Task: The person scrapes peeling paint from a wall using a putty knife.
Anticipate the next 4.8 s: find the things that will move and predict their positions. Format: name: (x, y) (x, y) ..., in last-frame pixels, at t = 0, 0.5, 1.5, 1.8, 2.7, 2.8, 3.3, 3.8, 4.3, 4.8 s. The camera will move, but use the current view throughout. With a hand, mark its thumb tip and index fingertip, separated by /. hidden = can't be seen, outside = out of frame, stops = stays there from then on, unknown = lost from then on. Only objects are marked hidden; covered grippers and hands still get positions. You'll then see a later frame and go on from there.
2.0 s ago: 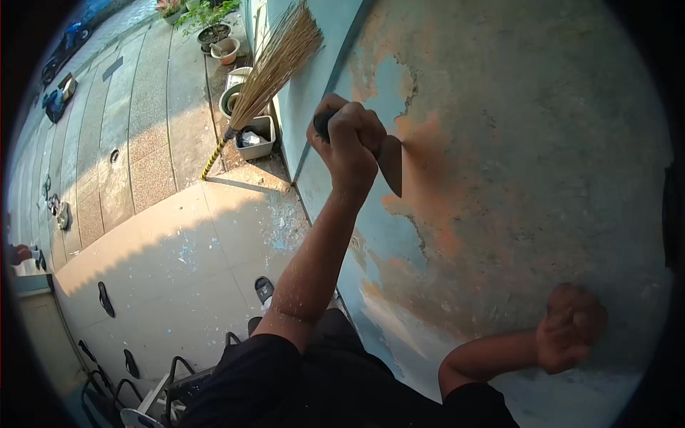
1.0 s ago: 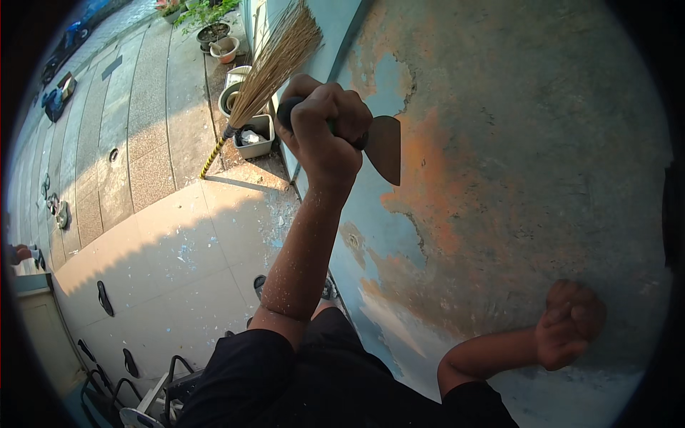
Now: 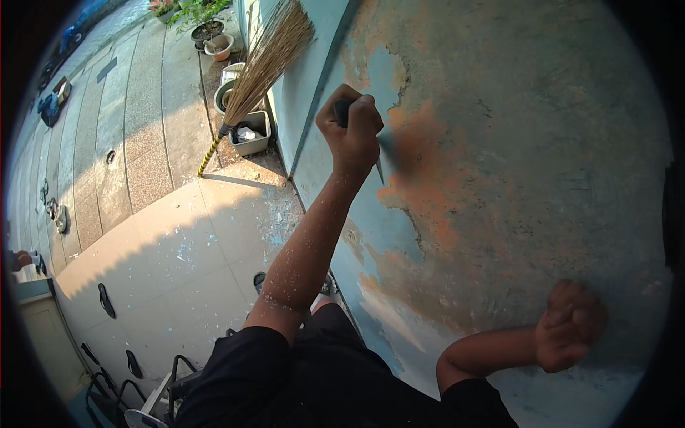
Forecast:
putty knife with black handle: (366, 135) (343, 139) (375, 139) (369, 144) (371, 136) (353, 134) (362, 127) (367, 134) (360, 133) (361, 132)
left hand: (360, 96)/(361, 113) (316, 102)/(316, 124) (379, 105)/(374, 126) (358, 99)/(356, 119) (367, 92)/(363, 108) (321, 88)/(319, 109) (334, 77)/(334, 97) (341, 87)/(345, 107) (324, 87)/(325, 103) (336, 86)/(334, 104)

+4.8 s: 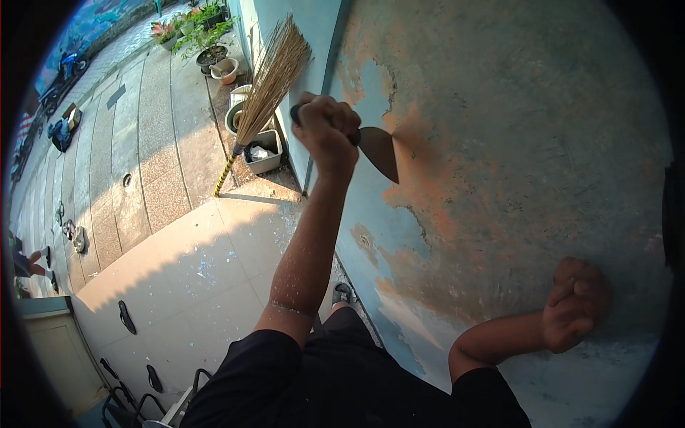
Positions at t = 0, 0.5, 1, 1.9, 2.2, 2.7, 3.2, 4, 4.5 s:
putty knife with black handle: (353, 136) (338, 128) (362, 153) (366, 151) (357, 146) (328, 136) (349, 138) (333, 145) (364, 154)
left hand: (326, 97)/(327, 114) (296, 88)/(302, 109) (350, 113)/(350, 127) (363, 100)/(361, 123) (331, 101)/(331, 123) (301, 93)/(302, 115) (319, 93)/(318, 117) (299, 104)/(302, 127) (362, 106)/(359, 126)

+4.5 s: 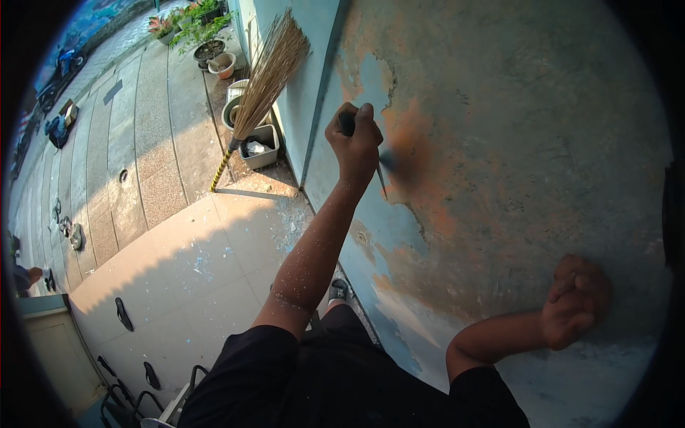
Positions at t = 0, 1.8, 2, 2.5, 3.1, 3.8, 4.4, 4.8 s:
putty knife with black handle: (367, 150) (353, 157) (367, 165) (351, 159) (345, 164) (359, 162) (354, 156) (368, 162)
left hand: (366, 102)/(363, 121) (329, 119)/(330, 141) (348, 119)/(346, 141) (313, 113)/(318, 139) (306, 122)/(313, 148) (338, 116)/(337, 139) (325, 110)/(324, 134) (354, 115)/(352, 136)
right hand: (580, 332)/(582, 277) (580, 342)/(576, 285) (579, 337)/(579, 277) (581, 331)/(562, 291) (585, 330)/(581, 273) (578, 339)/(577, 283) stops

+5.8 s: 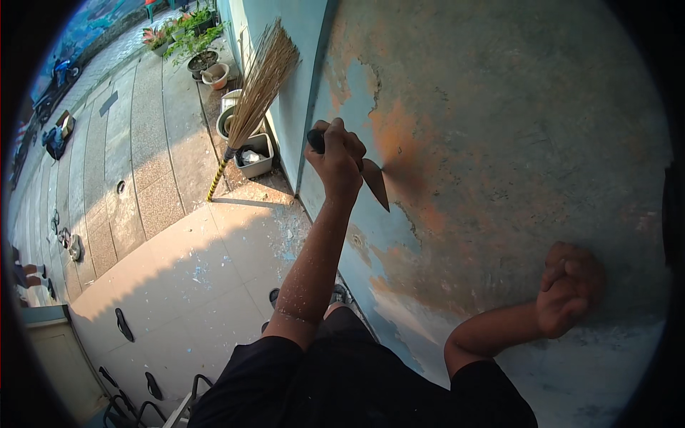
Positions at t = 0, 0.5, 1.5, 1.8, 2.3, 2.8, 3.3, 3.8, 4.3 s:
putty knife with black handle: (355, 164) (336, 152) (337, 157) (321, 160) (357, 156) (346, 158) (329, 149) (324, 142) (358, 157)
left hand: (328, 120)/(328, 140) (317, 108)/(316, 131) (310, 117)/(312, 142) (287, 121)/(293, 142) (330, 112)/(331, 135) (325, 113)/(324, 132) (299, 107)/(301, 128) (297, 97)/(300, 119) (347, 118)/(346, 137)
right hand: (575, 322)/(566, 263) (579, 305)/(569, 250) (573, 320)/(569, 264) (575, 323)/(569, 265) (571, 324)/(567, 266) (571, 322)/(566, 263) (574, 319)/(566, 261) (578, 304)/(566, 249) (576, 309)/(564, 254)

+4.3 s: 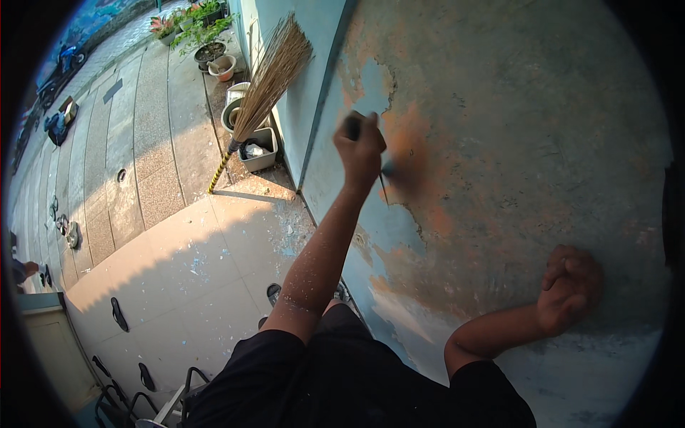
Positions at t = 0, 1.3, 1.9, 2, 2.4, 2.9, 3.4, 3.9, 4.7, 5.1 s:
putty knife with black handle: (370, 156) (311, 241) (260, 203) (263, 183) (280, 146) (278, 223) (333, 205) (344, 164) (358, 155) (361, 159)
left hand: (362, 117)/(359, 135) (331, 236)/(321, 231) (280, 200)/(271, 192) (281, 183)/(274, 174) (296, 153)/(299, 145) (276, 180)/(287, 179) (266, 173)/(268, 179) (261, 155)/(262, 160) (264, 150)/(266, 155) (259, 149)/(262, 154)
right hand: (577, 313)/(568, 260) (383, 284)/(384, 258) (255, 259)/(274, 206) (258, 236)/(276, 190) (267, 166)/(285, 135) (274, 206)/(276, 213) (336, 178)/(332, 196) (312, 127)/(315, 146) (303, 137)/(311, 129) (316, 125)/(325, 142)

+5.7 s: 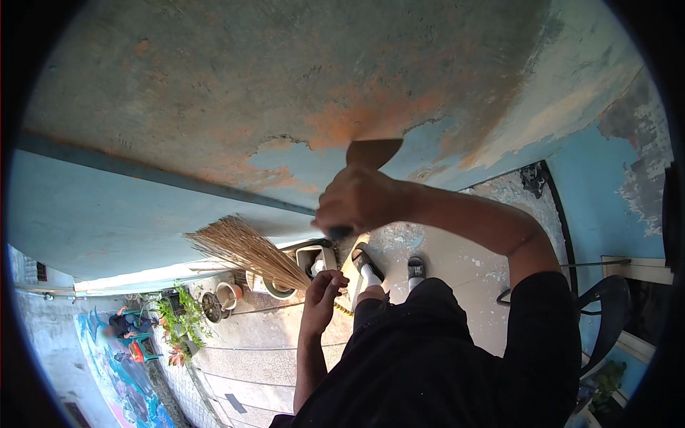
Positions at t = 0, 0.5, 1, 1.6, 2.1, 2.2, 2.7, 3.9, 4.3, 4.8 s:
putty knife with black handle: (362, 177) (354, 191) (366, 175) (367, 174) (363, 189) (368, 192) (364, 210) (375, 183) (387, 240) (367, 166)
right hand: (331, 230)/(335, 219) (334, 243)/(327, 237) (339, 229)/(332, 222) (339, 230)/(334, 224) (344, 245)/(346, 239) (345, 242)/(341, 237) (339, 253)/(331, 252) (341, 221)/(346, 213) (369, 241)/(379, 240) (335, 222)/(348, 212)

